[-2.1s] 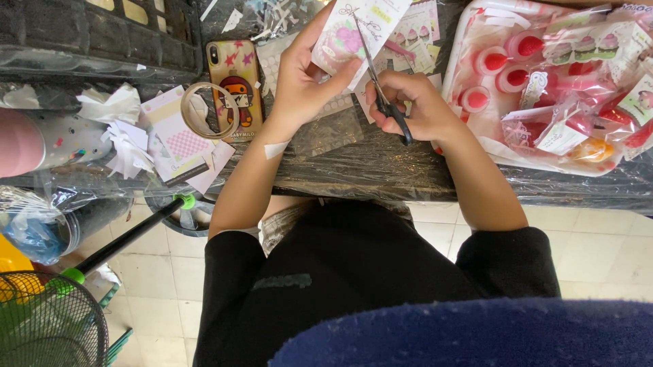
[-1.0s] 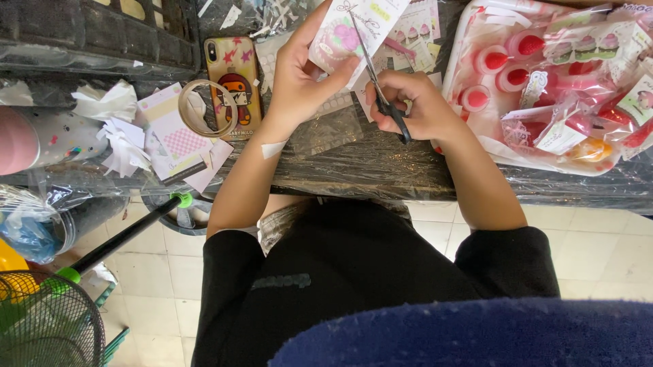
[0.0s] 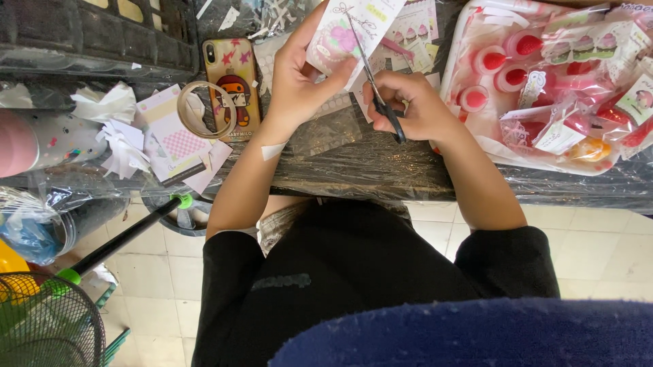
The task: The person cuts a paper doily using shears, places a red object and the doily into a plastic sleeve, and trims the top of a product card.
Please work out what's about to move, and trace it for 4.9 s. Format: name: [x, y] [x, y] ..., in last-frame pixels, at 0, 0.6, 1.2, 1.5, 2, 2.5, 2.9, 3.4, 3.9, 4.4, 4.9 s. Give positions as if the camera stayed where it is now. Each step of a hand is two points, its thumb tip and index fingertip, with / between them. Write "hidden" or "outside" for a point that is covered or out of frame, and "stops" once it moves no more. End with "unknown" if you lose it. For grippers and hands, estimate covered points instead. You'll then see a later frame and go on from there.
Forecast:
white product card with pink print: [350, 34] [352, 41] [350, 47] [347, 51] [345, 49] stops
left hand: [353, 66]/[336, 9] [359, 72]/[348, 42] [346, 65]/[349, 36] [345, 65]/[349, 36] [344, 64]/[347, 39] [347, 67]/[350, 50] [345, 67]/[348, 52] [345, 70]/[351, 53] [351, 71]/[354, 56] [353, 73]/[354, 58] [350, 71]/[350, 54]
right hand: [370, 127]/[369, 103] [384, 129]/[363, 103] [381, 134]/[362, 109] [379, 138]/[364, 111] [376, 137]/[365, 111] [384, 133]/[364, 109] [382, 139]/[366, 111] [375, 143]/[367, 115] [386, 137]/[367, 109] [389, 135]/[369, 110] [381, 140]/[367, 111]

